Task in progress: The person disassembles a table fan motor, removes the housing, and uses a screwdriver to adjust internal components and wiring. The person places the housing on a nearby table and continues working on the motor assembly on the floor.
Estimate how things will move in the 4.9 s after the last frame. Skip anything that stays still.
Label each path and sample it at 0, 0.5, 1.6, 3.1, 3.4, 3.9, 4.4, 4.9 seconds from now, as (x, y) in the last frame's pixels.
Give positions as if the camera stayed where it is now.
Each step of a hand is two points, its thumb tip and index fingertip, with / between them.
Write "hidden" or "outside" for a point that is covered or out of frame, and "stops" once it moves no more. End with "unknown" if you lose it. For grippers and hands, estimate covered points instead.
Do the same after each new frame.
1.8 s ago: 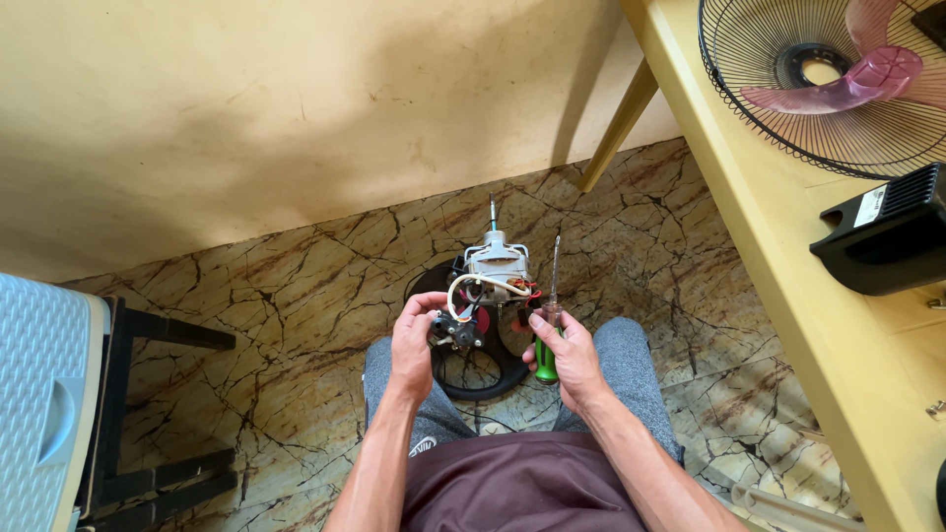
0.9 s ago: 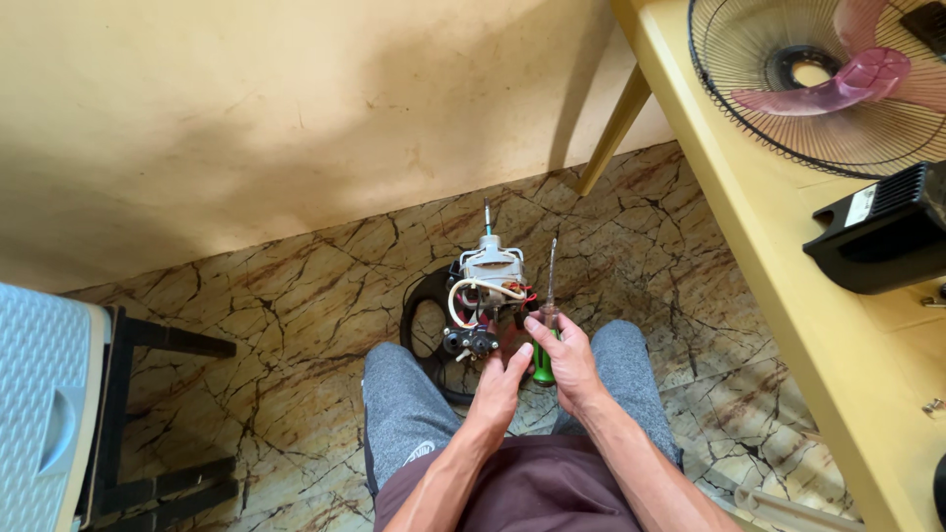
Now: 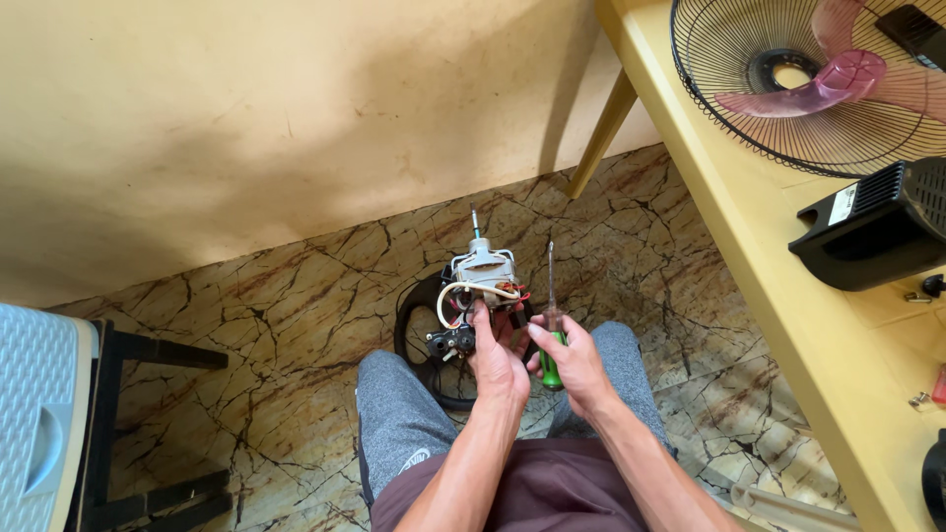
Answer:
green-handled screwdriver: (553, 325) (551, 372) (537, 390) (543, 381) (547, 377) (557, 379) (549, 381) (549, 386)
right hand: (533, 329)/(532, 323) (547, 387)/(539, 366) (542, 396)/(528, 399) (553, 374)/(530, 389) (554, 368)/(538, 386) (577, 376)/(544, 380) (566, 375)/(539, 383) (560, 381)/(546, 391)

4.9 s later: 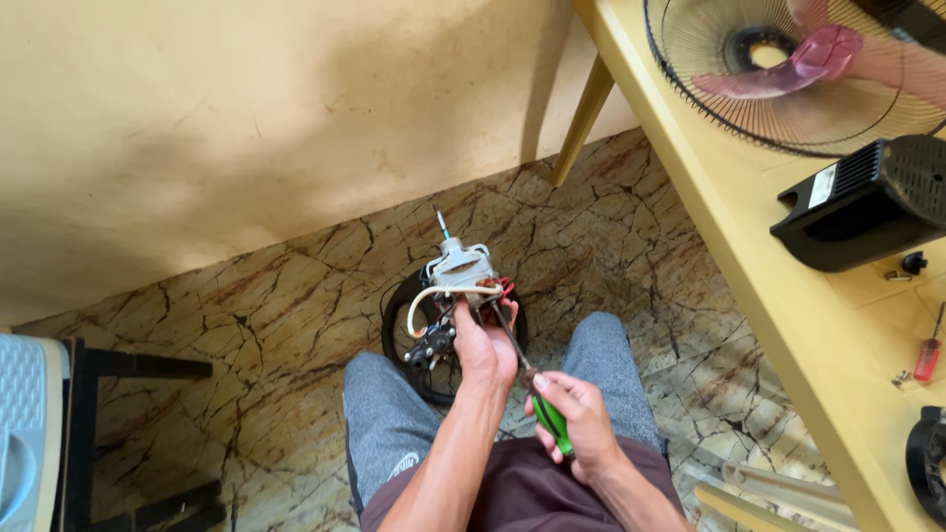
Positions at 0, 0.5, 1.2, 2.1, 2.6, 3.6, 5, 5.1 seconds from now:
green-handled screwdriver: (534, 384) (531, 379) (545, 367) (537, 373) (539, 379) (542, 380) (522, 386) (522, 387)
left hand: (459, 293)/(478, 284) (461, 291)/(479, 282) (459, 287)/(476, 277) (457, 295)/(481, 283) (473, 314)/(475, 303) (486, 325)/(490, 328) (503, 332)/(508, 336) (501, 332)/(510, 335)
right hand: (544, 379)/(531, 389) (549, 374)/(527, 384) (535, 372)/(544, 361) (543, 369)/(533, 380) (541, 361)/(525, 382) (536, 374)/(538, 366) (529, 365)/(526, 373) (541, 367)/(526, 378)

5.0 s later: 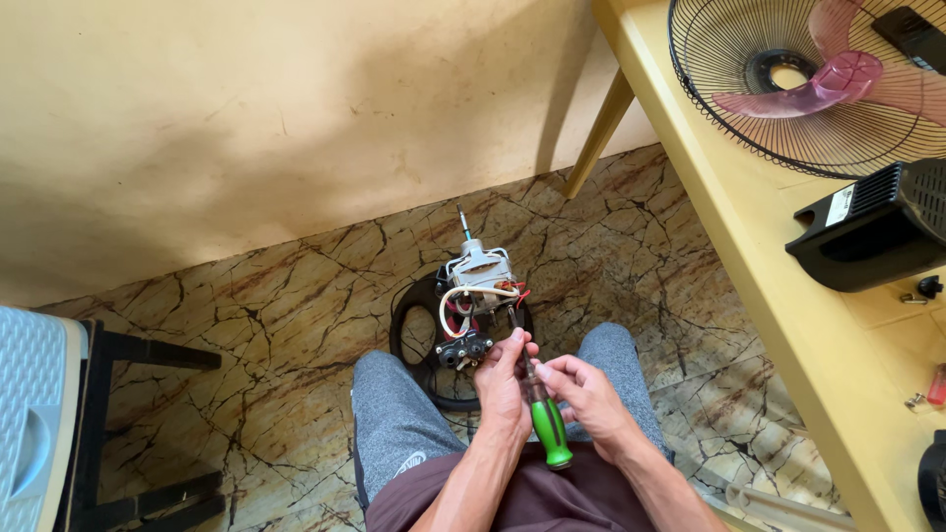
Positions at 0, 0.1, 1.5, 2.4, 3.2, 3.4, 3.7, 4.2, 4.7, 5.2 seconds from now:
green-handled screwdriver: (534, 390) (534, 391) (555, 383) (556, 385) (554, 380) (551, 385) (547, 383) (550, 391) (541, 394) (540, 396)
right hand: (542, 369)/(538, 377) (554, 371)/(538, 382) (552, 372)/(540, 388) (565, 380)/(547, 391) (567, 367)/(540, 390) (554, 380)/(548, 384) (565, 370)/(542, 387) (542, 386)/(542, 389) (550, 381)/(537, 388) (544, 390)/(545, 386)

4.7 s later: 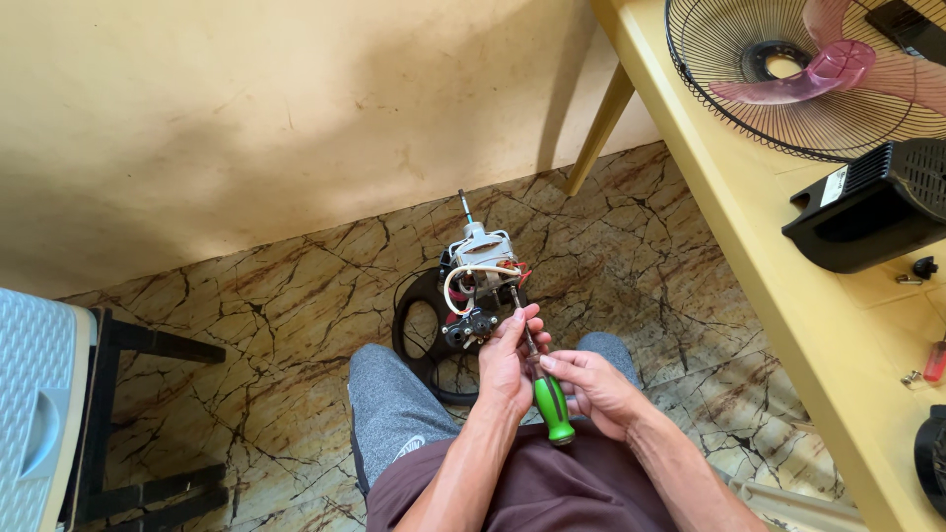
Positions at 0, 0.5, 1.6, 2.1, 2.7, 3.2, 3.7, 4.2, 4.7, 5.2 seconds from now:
green-handled screwdriver: (540, 371) (539, 374) (546, 389) (527, 394) (526, 378) hidden hidden hidden hidden hidden
left hand: (518, 314)/(531, 309) (514, 316)/(525, 313) (516, 332)/(523, 323) (498, 338)/(515, 332) (540, 342)/(549, 351) (461, 291)/(441, 273) (498, 283)/(463, 241) (493, 283)/(462, 244) stops
right hand: (548, 357)/(535, 365) (542, 367)/(544, 365) (502, 304)/(517, 297) (506, 295)/(518, 289) (517, 285)/(524, 279) (518, 283)/(526, 280) (519, 286)/(525, 276) (516, 286)/(523, 282) (517, 291)/(527, 286) (538, 300)/(545, 297)

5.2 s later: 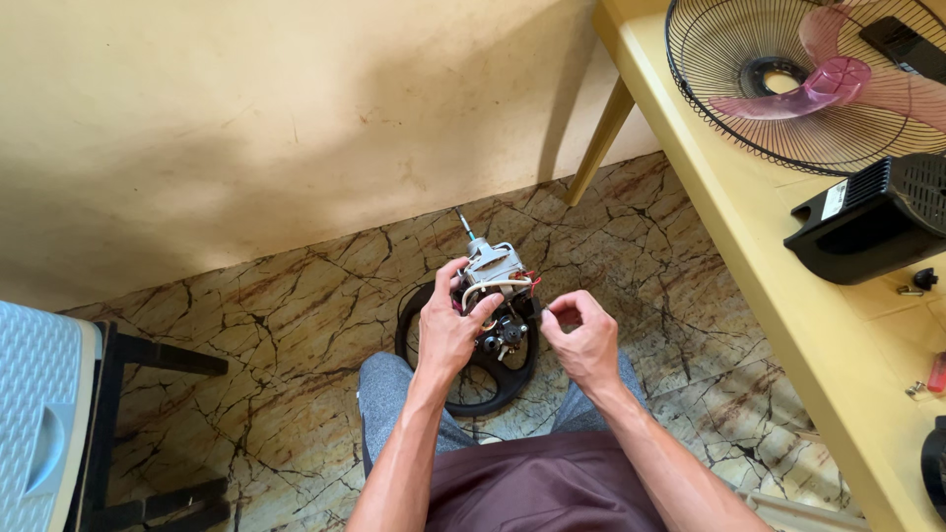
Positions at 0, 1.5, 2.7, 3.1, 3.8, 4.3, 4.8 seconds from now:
green-handled screwdriver: hidden (629, 385) (684, 380) (685, 378) (575, 379) (563, 380) (557, 380)
small metal screw: hidden (771, 334) (891, 322) stops
left hand: (499, 300)/(467, 262) (679, 367)/(680, 326) (731, 381)/(741, 334) (709, 375)/(708, 355) (563, 317)/(572, 318) (525, 360)/(529, 348) (439, 322)/(425, 309)
right hand: (546, 313)/(553, 309) (756, 335)/(758, 323) (874, 330)/(881, 324) (875, 333)/(890, 328) (578, 400)/(569, 377) (571, 391)/(563, 401) (568, 380)/(550, 393)

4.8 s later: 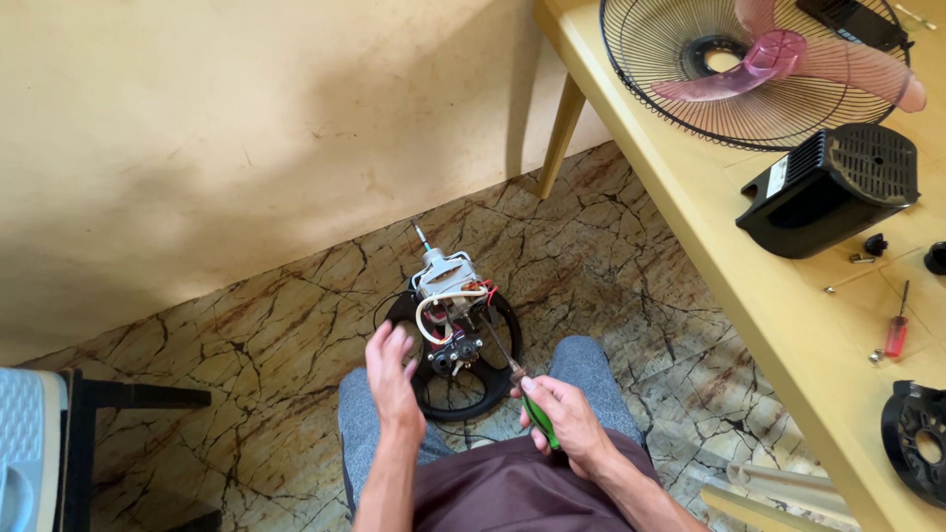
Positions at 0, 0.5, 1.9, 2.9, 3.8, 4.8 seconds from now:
green-handled screwdriver: (522, 381) (553, 361) (523, 383) (516, 383) (520, 374) (523, 374)
left hand: (400, 335)/(388, 323) (476, 296)/(417, 258) (476, 291)/(438, 249) (469, 282)/(448, 252) stops
right hand: (531, 381)/(517, 396) (521, 376)/(533, 375) (521, 399)/(520, 407) (519, 388)/(501, 391) (507, 381)/(510, 391) (519, 384)/(516, 394)

